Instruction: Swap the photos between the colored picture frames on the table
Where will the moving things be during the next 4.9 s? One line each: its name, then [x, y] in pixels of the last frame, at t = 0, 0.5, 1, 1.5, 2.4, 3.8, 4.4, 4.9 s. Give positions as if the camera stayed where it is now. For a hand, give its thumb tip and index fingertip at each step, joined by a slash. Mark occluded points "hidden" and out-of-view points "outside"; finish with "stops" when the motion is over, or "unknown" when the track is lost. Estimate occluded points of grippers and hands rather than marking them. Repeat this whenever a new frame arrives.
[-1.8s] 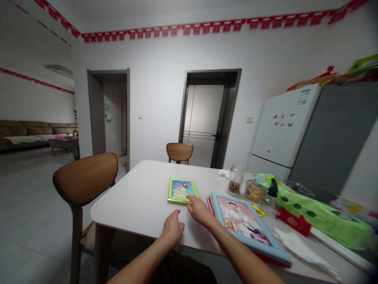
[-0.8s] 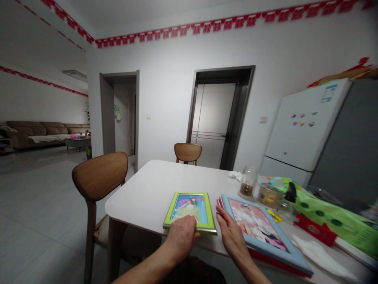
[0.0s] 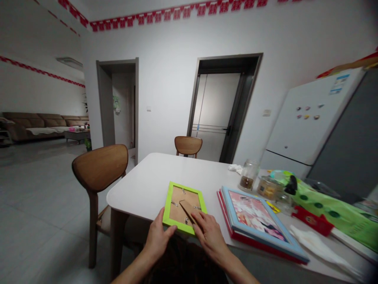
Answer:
green picture frame: [185, 207] [186, 211] [186, 212] [185, 211] [187, 217] [188, 218] [192, 221] [192, 221]
brown backing board with stand: [185, 207] [185, 210] [183, 210] [181, 209] [184, 217] [185, 217] [186, 209] [161, 200]
left hand: [173, 225]/[167, 206] [172, 231]/[169, 212] [176, 235]/[177, 226] [176, 238]/[176, 223] [178, 244]/[177, 227] [179, 243]/[178, 228] [179, 222]/[177, 209] [149, 203]/[150, 198]
right hand: [195, 224]/[191, 212] [196, 228]/[189, 219] [185, 225]/[181, 225] [178, 212]/[176, 211] [188, 200]/[187, 201] [193, 219]/[193, 216] [194, 212]/[193, 204] unknown

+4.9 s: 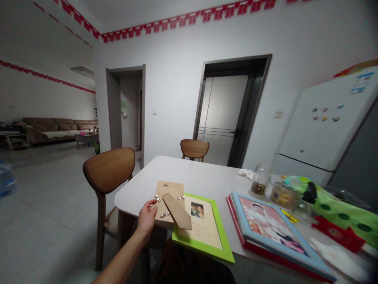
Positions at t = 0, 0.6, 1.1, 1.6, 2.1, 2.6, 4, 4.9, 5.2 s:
green picture frame: [201, 224] [201, 224] [201, 223] [202, 216] [203, 222] [203, 222] [207, 225] stops
brown backing board with stand: [169, 204] [162, 210] [156, 210] stops
photo of a woman with beige printed back: [200, 222] [200, 222] [199, 222] [200, 209] [176, 211] [178, 215] [188, 209] [203, 219] [204, 222]
left hand: [157, 207]/[157, 201] [147, 209]/[147, 203] [186, 237]/[189, 224] [205, 227]/[208, 212] [164, 218]/[163, 204] [162, 226]/[161, 213] [178, 210]/[180, 205] [194, 245]/[194, 238] [200, 247]/[198, 239]

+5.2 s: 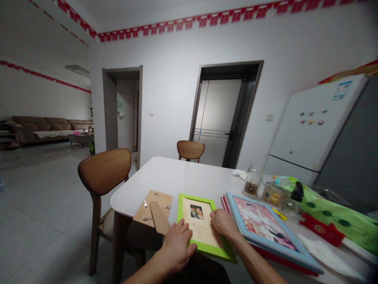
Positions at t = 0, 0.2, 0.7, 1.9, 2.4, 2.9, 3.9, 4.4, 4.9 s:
green picture frame: [201, 223] [201, 223] [201, 223] [197, 219] [197, 219] [196, 220] [196, 221] [196, 221] [196, 231]
brown backing board with stand: [154, 211] [154, 211] [153, 207] [198, 218] [197, 218] [198, 220] [194, 218] [192, 218] [188, 226]
left hand: [196, 246]/[194, 238] [201, 249]/[199, 236] [144, 231]/[147, 211] [196, 249]/[196, 238] [192, 245]/[192, 232] [188, 247]/[189, 235] [186, 248]/[188, 235] [187, 249]/[188, 237] [185, 264]/[187, 250]
right hand: [213, 213]/[212, 220] [213, 214]/[212, 219] [158, 224]/[161, 216] [209, 237]/[202, 229] [200, 246]/[192, 237] [208, 220]/[207, 221] [190, 219]/[186, 219] [185, 218]/[183, 218] [190, 204]/[192, 208]

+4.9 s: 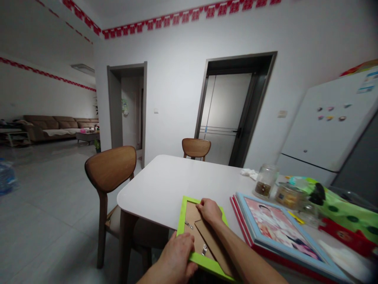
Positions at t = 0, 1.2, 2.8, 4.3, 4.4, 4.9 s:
green picture frame: [205, 233] [281, 209] [207, 183] [207, 183] [207, 183] [228, 209]
photo of a woman with beige printed back: hidden [280, 207] [207, 182] [207, 182] [207, 182] hidden
left hand: [195, 268]/[197, 253] [258, 220]/[253, 210] [190, 194]/[185, 184] [198, 180]/[207, 196] [197, 191]/[202, 202] [222, 221]/[224, 208]
right hand: [198, 204]/[200, 208] [304, 218]/[296, 218] [232, 186]/[231, 181] [207, 188]/[209, 189] [208, 198]/[207, 190] [241, 201]/[239, 190]

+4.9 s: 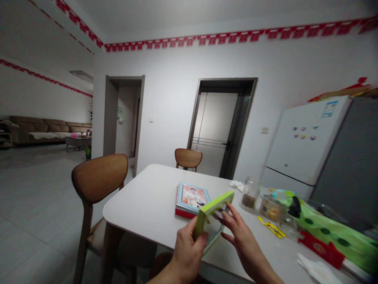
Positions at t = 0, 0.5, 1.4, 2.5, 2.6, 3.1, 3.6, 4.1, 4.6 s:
green picture frame: [213, 221] [199, 252] [200, 247] [196, 246] [197, 247] [197, 246] [199, 247] [197, 247] [200, 258]
brown backing board with stand: hidden [199, 250] [199, 246] [194, 246] [195, 246] [196, 244] [198, 246] [196, 244] [193, 233]
left hand: [206, 233]/[208, 219] outside/[219, 279] [180, 243]/[179, 226] [180, 243]/[178, 227] [179, 243]/[178, 227] [178, 243]/[178, 227] [177, 243]/[179, 227] [178, 242]/[180, 229] [180, 228]/[179, 218]
right hand: [224, 213]/[223, 202] [217, 249]/[214, 233] [216, 241]/[210, 238] [191, 223]/[189, 220] [188, 229]/[186, 225] [185, 234]/[183, 232] [201, 270]/[195, 267] [200, 254]/[195, 239] [196, 236]/[191, 225]

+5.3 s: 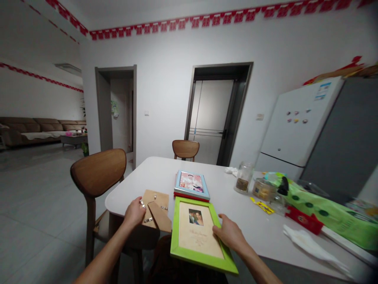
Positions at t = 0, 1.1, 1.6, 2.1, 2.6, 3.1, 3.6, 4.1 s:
photo of a woman with beige printed back: [198, 230] [174, 220] [177, 222] [175, 213] [197, 212] [209, 229] [204, 229] [202, 228]
left hand: [146, 206]/[147, 198] [159, 231]/[160, 218] [165, 242]/[166, 222] [169, 227]/[178, 215] [189, 217]/[191, 210] [199, 265]/[196, 235] [202, 269]/[200, 248] [152, 232]/[157, 210]
right hand: [217, 227]/[218, 215] [224, 223]/[223, 219] [223, 224]/[223, 223] [223, 221]/[224, 215] [211, 212]/[204, 206] [218, 220]/[208, 214] [212, 217]/[214, 222] [190, 214]/[190, 207]

